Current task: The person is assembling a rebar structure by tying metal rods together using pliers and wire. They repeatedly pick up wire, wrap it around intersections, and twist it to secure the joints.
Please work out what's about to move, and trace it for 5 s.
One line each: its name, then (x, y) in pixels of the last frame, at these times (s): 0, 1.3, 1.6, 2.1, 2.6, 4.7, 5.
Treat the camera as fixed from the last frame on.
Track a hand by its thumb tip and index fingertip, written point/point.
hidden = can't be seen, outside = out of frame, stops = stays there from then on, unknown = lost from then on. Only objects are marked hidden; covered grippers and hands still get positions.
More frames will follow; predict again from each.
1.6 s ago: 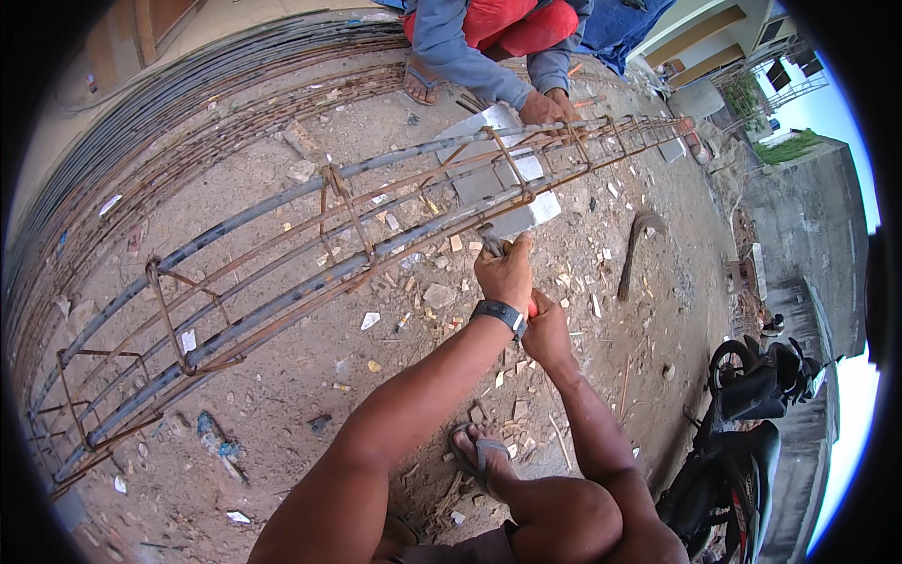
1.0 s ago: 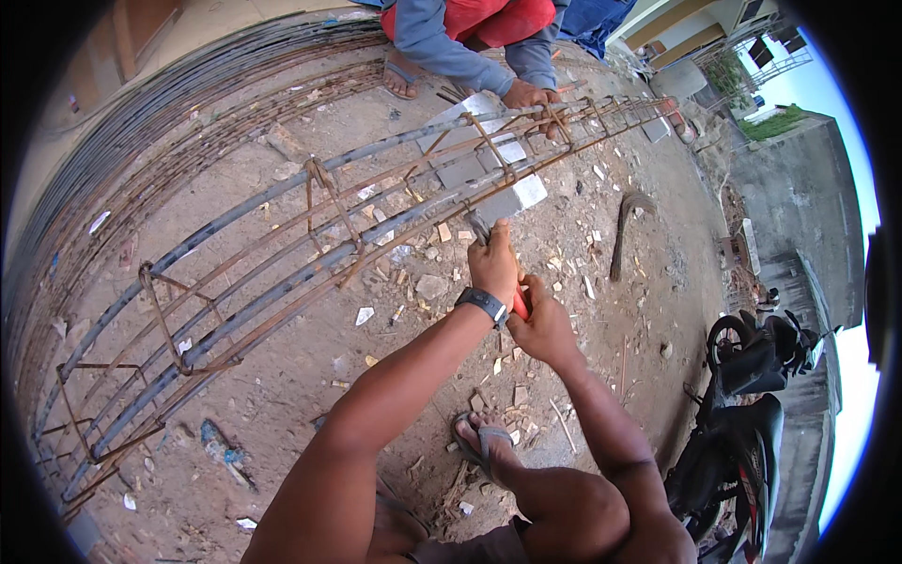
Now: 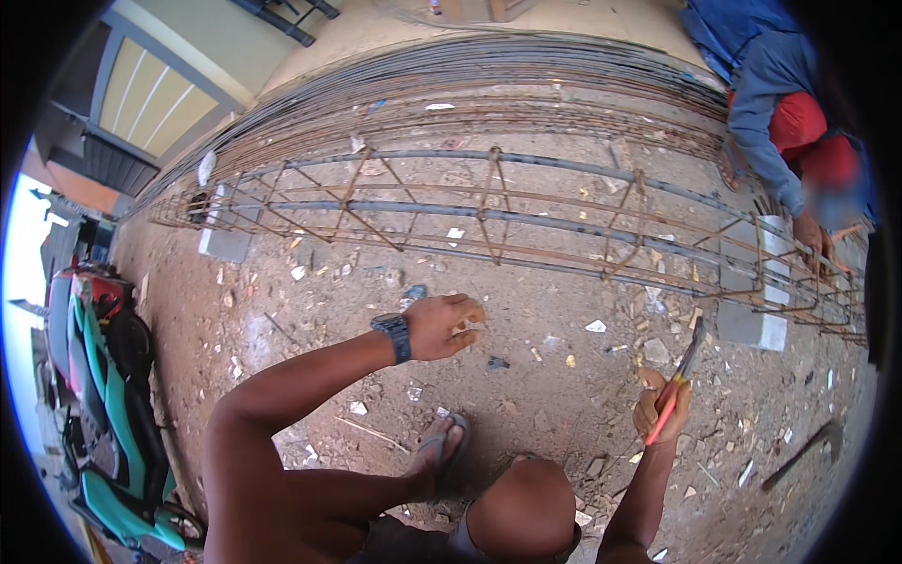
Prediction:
orange-handled pliers: (678, 378) (326, 358) stops
thin piece of tie wire: hidden (347, 287) (342, 343) (339, 266) (329, 246) (333, 284) (332, 281)
left hand: (476, 337)/(474, 318) (328, 235)/(320, 221) (316, 231)/(316, 223) (321, 230)/(323, 220) (318, 224)/(327, 212) (326, 235)/(325, 229) (328, 231)/(324, 225)
right hand: (677, 380)/(648, 371) (377, 343)/(381, 335) (339, 294)/(338, 285) (336, 251)/(338, 248) (329, 240)/(331, 235) (345, 225)/(345, 229) (340, 206)/(339, 215)

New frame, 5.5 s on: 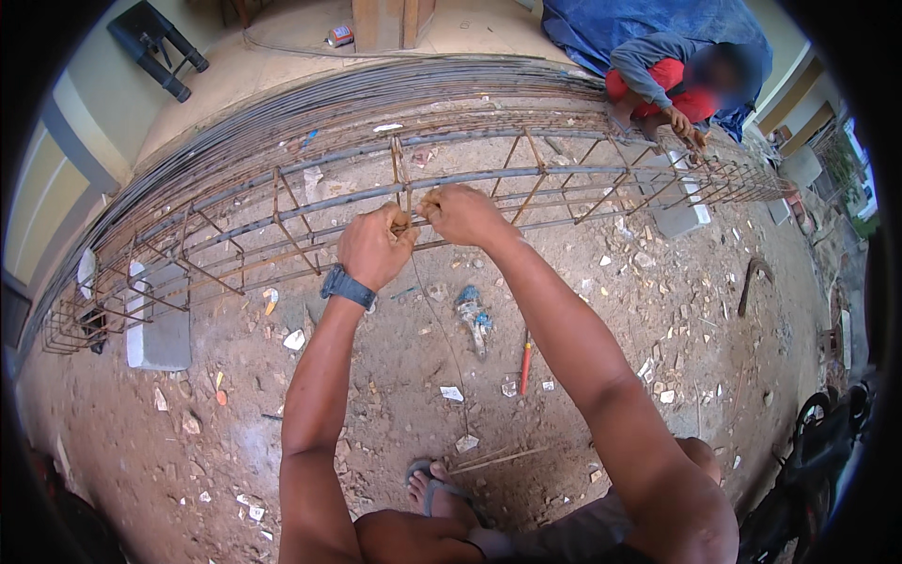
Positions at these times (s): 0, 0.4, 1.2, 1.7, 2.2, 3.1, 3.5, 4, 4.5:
orange-handled pliers: (530, 345) (530, 345) (530, 345) (530, 345) (530, 345) (530, 345) (530, 345) (522, 347) (498, 352)
thin piece of tie wire: (428, 299) (415, 291) (411, 233) (384, 233) (402, 232) (433, 231) (416, 269) (411, 275) (416, 278)
left hand: (415, 232)/(402, 227) (406, 233)/(393, 216) (399, 227)/(406, 222) (392, 238)/(401, 230) (402, 235)/(407, 226) (399, 237)/(399, 233) (401, 240)/(392, 238) (387, 237)/(394, 228) (390, 238)/(401, 231)
right hand: (423, 209)/(431, 209) (415, 221)/(413, 216) (415, 248)/(416, 236) (404, 257)/(407, 245) (424, 252)/(428, 248) (464, 229)/(467, 237) (424, 287)/(423, 308) (514, 359)/(535, 351) (509, 355)/(499, 348)

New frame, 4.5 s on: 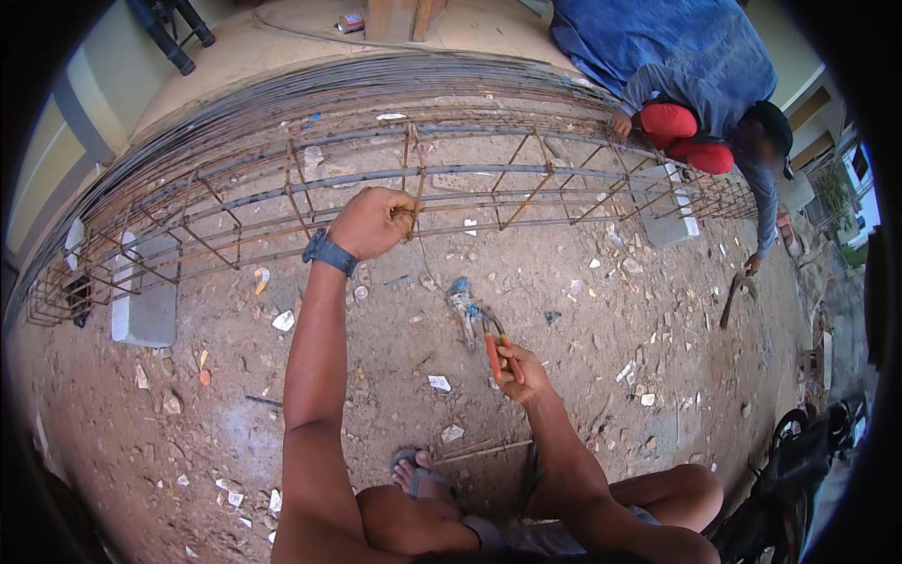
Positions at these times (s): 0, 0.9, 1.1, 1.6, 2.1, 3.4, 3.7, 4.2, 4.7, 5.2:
orange-handled pliers: (498, 343) (439, 286) (444, 283) (444, 281) (447, 287) (464, 275) (458, 280) (465, 283) (471, 327) (535, 276)
thin piece of tie wire: (426, 262) (430, 235) (429, 234) (428, 229) (459, 239) (416, 246) (457, 279) (520, 332) (467, 296) (415, 386)
left hand: (404, 220)/(415, 215) (428, 242)/(422, 214) (428, 241)/(421, 213) (422, 237)/(424, 208) (418, 232)/(427, 208) (412, 222)/(417, 207) (425, 239)/(403, 230) (460, 241)/(476, 246) (458, 270)/(478, 291) (448, 289)/(458, 295)
right hand: (507, 348)/(498, 340) (441, 319)/(434, 292) (448, 319)/(439, 296) (442, 304)/(449, 281) (435, 305)/(430, 306) (462, 304)/(484, 288) (451, 296)/(445, 318) (456, 318)/(471, 296) (493, 346)/(471, 382) (524, 291)/(501, 282)

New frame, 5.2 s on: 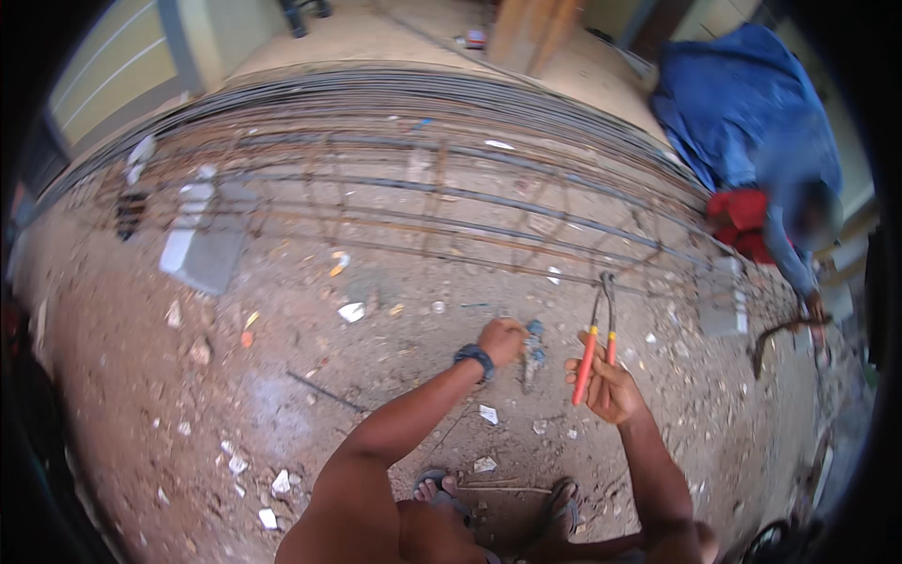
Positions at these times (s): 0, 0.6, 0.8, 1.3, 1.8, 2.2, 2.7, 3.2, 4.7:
orange-handled pliers: (599, 336) (629, 398) stops
thin piece of tie wire: (462, 412) (629, 362) (683, 358) (686, 296) (695, 291) (680, 365) (694, 296) (689, 290) (690, 341)
left hand: (521, 328)/(528, 336) (631, 363)/(630, 364) (679, 358)/(678, 336) (693, 280)/(689, 281) (703, 282)/(700, 277) (704, 309)/(709, 301) (696, 289)/(688, 282) (691, 288)/(686, 281) (693, 288)/(692, 288)
right hand: (601, 350)/(579, 336) (629, 379)/(615, 375) (688, 365)/(682, 360) (686, 301)/(681, 302) (693, 294)/(691, 288) (700, 299)/(693, 290) (702, 302)/(690, 300) (696, 290)/(687, 290) (715, 296)/(717, 288)

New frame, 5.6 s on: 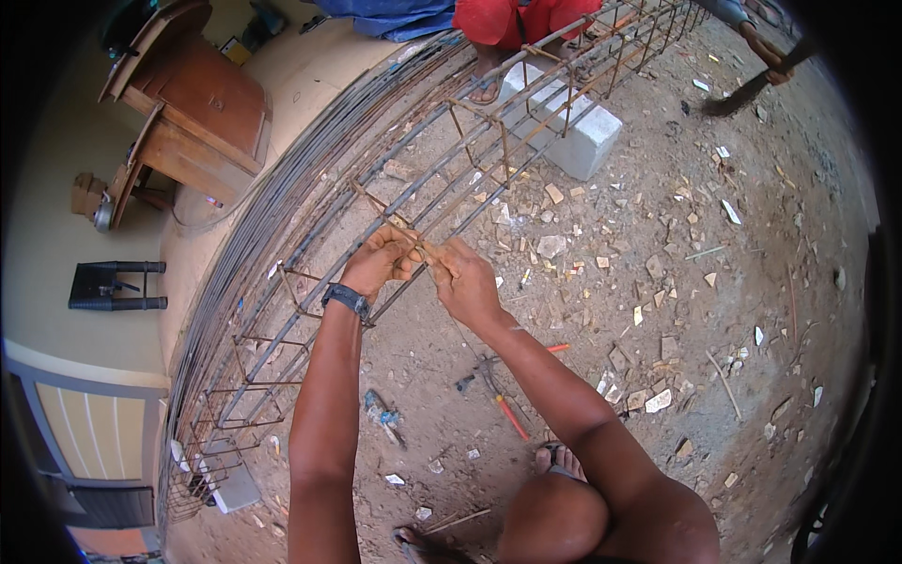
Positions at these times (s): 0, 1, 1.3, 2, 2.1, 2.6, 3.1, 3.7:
orange-handled pliers: (512, 382) (512, 382) (508, 382) (479, 308) (478, 304) (478, 301) (485, 277) (478, 295)
thin piece of tie wire: (426, 257) (460, 265) (471, 268) (461, 252) (461, 251) hidden hidden hidden
left hand: (408, 240)/(414, 239) (426, 243)/(421, 232) stops
right hand: (433, 266)/(428, 254) (477, 345)/(500, 327) (507, 402)/(520, 369) (480, 317)/(473, 315) (480, 317)/(474, 314) (482, 320)/(479, 319) (490, 296)/(479, 266) (465, 316)/(480, 310)

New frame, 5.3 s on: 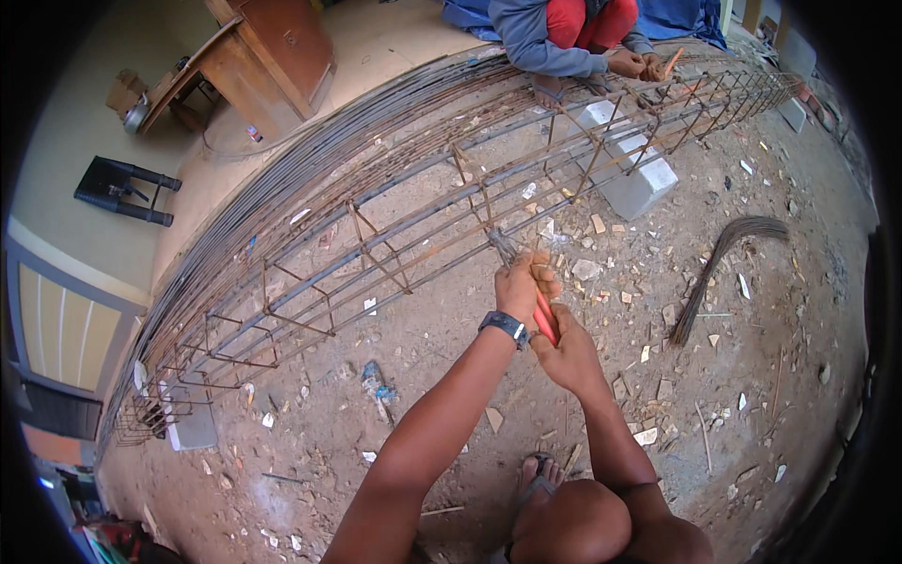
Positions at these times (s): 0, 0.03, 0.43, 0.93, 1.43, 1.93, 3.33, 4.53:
orange-handled pliers: (530, 288) (533, 285) (522, 285) (533, 279) (516, 316) (526, 367) (465, 386) hidden
thin piece of tie wire: (550, 271) (594, 281) (564, 304) (526, 334) (549, 334) (437, 398) (404, 284) (426, 348)
left hand: (530, 245)/(547, 254) (529, 246)/(545, 256) (510, 240)/(520, 247) (502, 250)/(517, 272) (535, 294)/(546, 303) (422, 375)/(431, 373) (411, 269)/(419, 258) (398, 255)/(408, 264)
right hand: (538, 320)/(544, 310) (536, 326)/(549, 305) (527, 310)/(521, 333) (538, 319)/(546, 305) (525, 327)/(501, 342) (541, 370)/(553, 358) (399, 261)/(397, 251) (417, 252)/(413, 251)

